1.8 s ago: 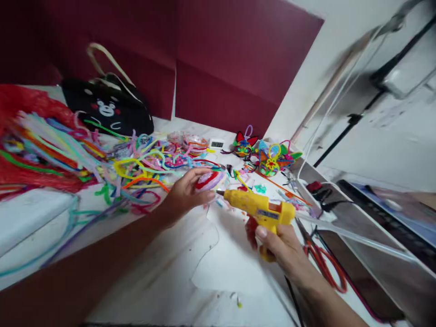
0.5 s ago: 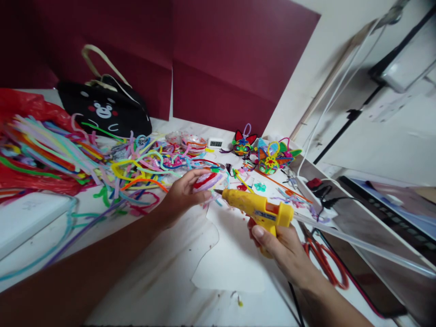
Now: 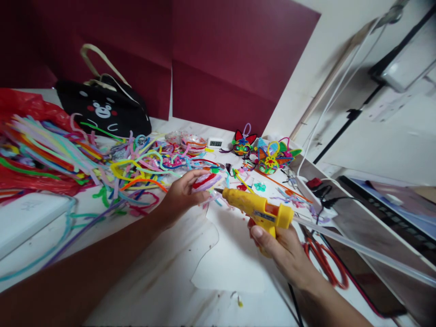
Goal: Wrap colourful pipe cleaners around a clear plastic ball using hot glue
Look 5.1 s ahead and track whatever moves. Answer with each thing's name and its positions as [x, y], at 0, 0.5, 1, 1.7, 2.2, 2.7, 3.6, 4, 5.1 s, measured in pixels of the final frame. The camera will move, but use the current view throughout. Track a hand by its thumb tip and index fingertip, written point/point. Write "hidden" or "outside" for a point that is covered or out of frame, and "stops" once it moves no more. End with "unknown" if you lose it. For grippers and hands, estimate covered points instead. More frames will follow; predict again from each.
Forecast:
yellow hot glue gun: [261, 213] [256, 215] [257, 216] [257, 218] [259, 216] [258, 217] [231, 224] [212, 244] [213, 244]
clear plastic ball wrapped in pipe cleaners: [208, 183] [206, 184] [205, 184] [205, 184] [205, 184] [206, 184] [191, 170] [187, 166] [187, 167]
left hand: [214, 192]/[210, 174] [212, 194]/[210, 175] [211, 193]/[209, 174] [212, 194]/[209, 173] [211, 194]/[209, 173] [211, 193]/[209, 173] [196, 176]/[193, 160] [192, 172]/[190, 156] [191, 172]/[188, 157]
right hand: [253, 228]/[250, 238] [248, 233]/[245, 232] [249, 233]/[248, 240] [248, 234]/[251, 245] [252, 230]/[255, 241] [249, 234]/[255, 245] [236, 237]/[239, 236] [217, 262]/[222, 239] [237, 172]/[241, 175]

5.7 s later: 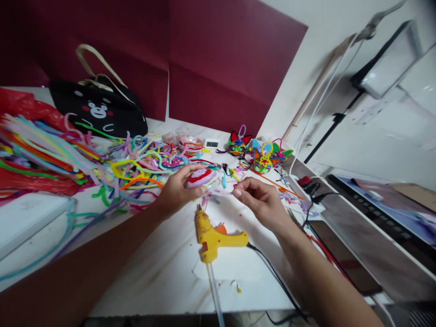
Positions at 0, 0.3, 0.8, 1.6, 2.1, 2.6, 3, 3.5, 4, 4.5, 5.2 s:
clear plastic ball wrapped in pipe cleaners: [202, 180] [207, 185] [209, 187] [209, 190] [210, 190] [211, 190] [212, 190] [212, 191] [214, 191] [214, 191] [215, 196]
left hand: [209, 188]/[205, 169] [213, 194]/[209, 173] [212, 200]/[211, 176] [214, 201]/[213, 180] [214, 199]/[214, 180] [215, 200]/[214, 178] [214, 200]/[214, 179] [213, 199]/[216, 181] [212, 200]/[218, 180] [211, 202]/[218, 180] [210, 207]/[220, 185]
right hand: [233, 190]/[236, 195] [231, 194]/[235, 196] [230, 194]/[235, 197] [228, 194]/[232, 199] [228, 192]/[232, 199] [227, 191]/[229, 195] [227, 193]/[232, 194] [228, 192]/[234, 194] [230, 192]/[236, 195] [232, 197]/[237, 195] [233, 200]/[237, 200]

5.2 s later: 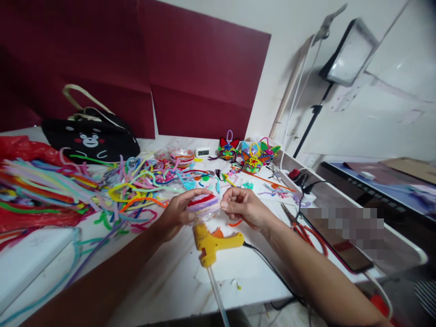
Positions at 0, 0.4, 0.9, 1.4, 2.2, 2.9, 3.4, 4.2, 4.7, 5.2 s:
left hand: [199, 218]/[209, 195] [197, 218]/[209, 195] [196, 219]/[211, 198] [195, 219]/[211, 198] [195, 217]/[210, 197] [194, 216]/[208, 197] [194, 217]/[203, 193] [195, 213]/[202, 189] stops

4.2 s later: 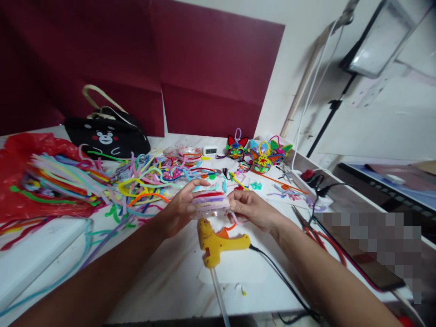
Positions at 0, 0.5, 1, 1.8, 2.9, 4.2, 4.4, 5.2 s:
clear plastic ball wrapped in pipe cleaners: [210, 203] [210, 205] [210, 204] [214, 200] [214, 192] [213, 204] [213, 204] [209, 196]
left hand: [198, 210]/[207, 186] [198, 209]/[207, 185] [199, 207]/[207, 184] [199, 203]/[205, 190] [201, 189]/[197, 186] [200, 212]/[214, 193] [201, 205]/[215, 193] [201, 196]/[205, 186]
right hand: [227, 203]/[228, 209] [228, 205]/[229, 211] [229, 205]/[227, 205] [230, 202]/[230, 199] [227, 194]/[231, 192] [231, 201]/[227, 202] [231, 199]/[228, 201] [229, 192]/[233, 193]

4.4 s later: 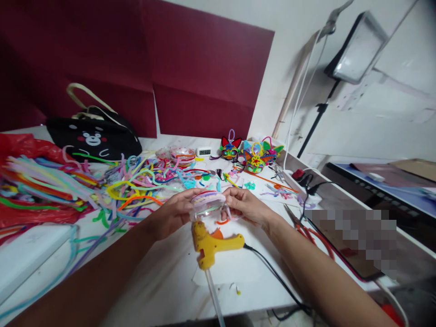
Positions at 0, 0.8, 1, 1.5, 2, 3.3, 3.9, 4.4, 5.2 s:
yellow hot glue gun: [210, 245] [210, 245] [210, 245] [210, 245] [209, 246] [229, 221] [230, 225] stops
clear plastic ball wrapped in pipe cleaners: [208, 205] [203, 197] [199, 190] [194, 188] [190, 187] [190, 186] [192, 192] [194, 192] [193, 188]
left hand: [195, 207]/[209, 194] [195, 198]/[199, 188] [190, 191]/[189, 181] [188, 190]/[184, 182] [189, 189]/[183, 179] [191, 188]/[185, 175] [194, 189]/[195, 176] [196, 191]/[196, 178] [200, 195]/[196, 176]
right hand: [225, 200]/[222, 202] [223, 192]/[228, 194] [235, 182]/[236, 174] [242, 246]/[236, 226] [236, 253]/[222, 235] [231, 229]/[223, 223] [232, 232]/[223, 226] stops

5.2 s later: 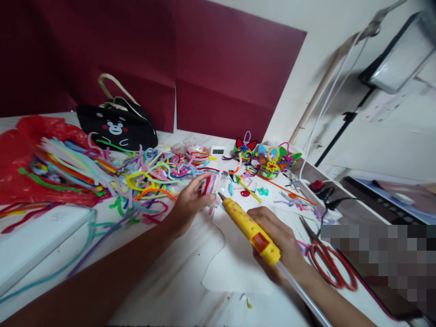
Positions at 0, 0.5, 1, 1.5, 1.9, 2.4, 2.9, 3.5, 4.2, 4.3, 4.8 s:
yellow hot glue gun: [251, 233] [254, 228] [234, 243] [243, 253] stops
clear plastic ball wrapped in pipe cleaners: [210, 186] [210, 188] [206, 184] [217, 193] [223, 200] [225, 208] [228, 220] [230, 235] [234, 196] [233, 196] [227, 198]
left hand: [217, 194]/[212, 174] [210, 184]/[210, 176] [205, 184]/[205, 168] [220, 204]/[221, 178] [222, 219]/[228, 185] [223, 227]/[230, 192] [223, 243]/[234, 202] [218, 261]/[240, 201] [221, 200]/[218, 186] [223, 201]/[219, 186] [230, 214]/[216, 190]
right hand: [250, 240]/[242, 229] [254, 235]/[248, 228] [250, 254]/[237, 246] [253, 220]/[250, 199] [247, 199]/[244, 197] [245, 202]/[247, 207] [245, 223]/[250, 211] [256, 240]/[231, 201] [245, 207]/[252, 181] [243, 205]/[252, 181] [231, 208]/[245, 186]

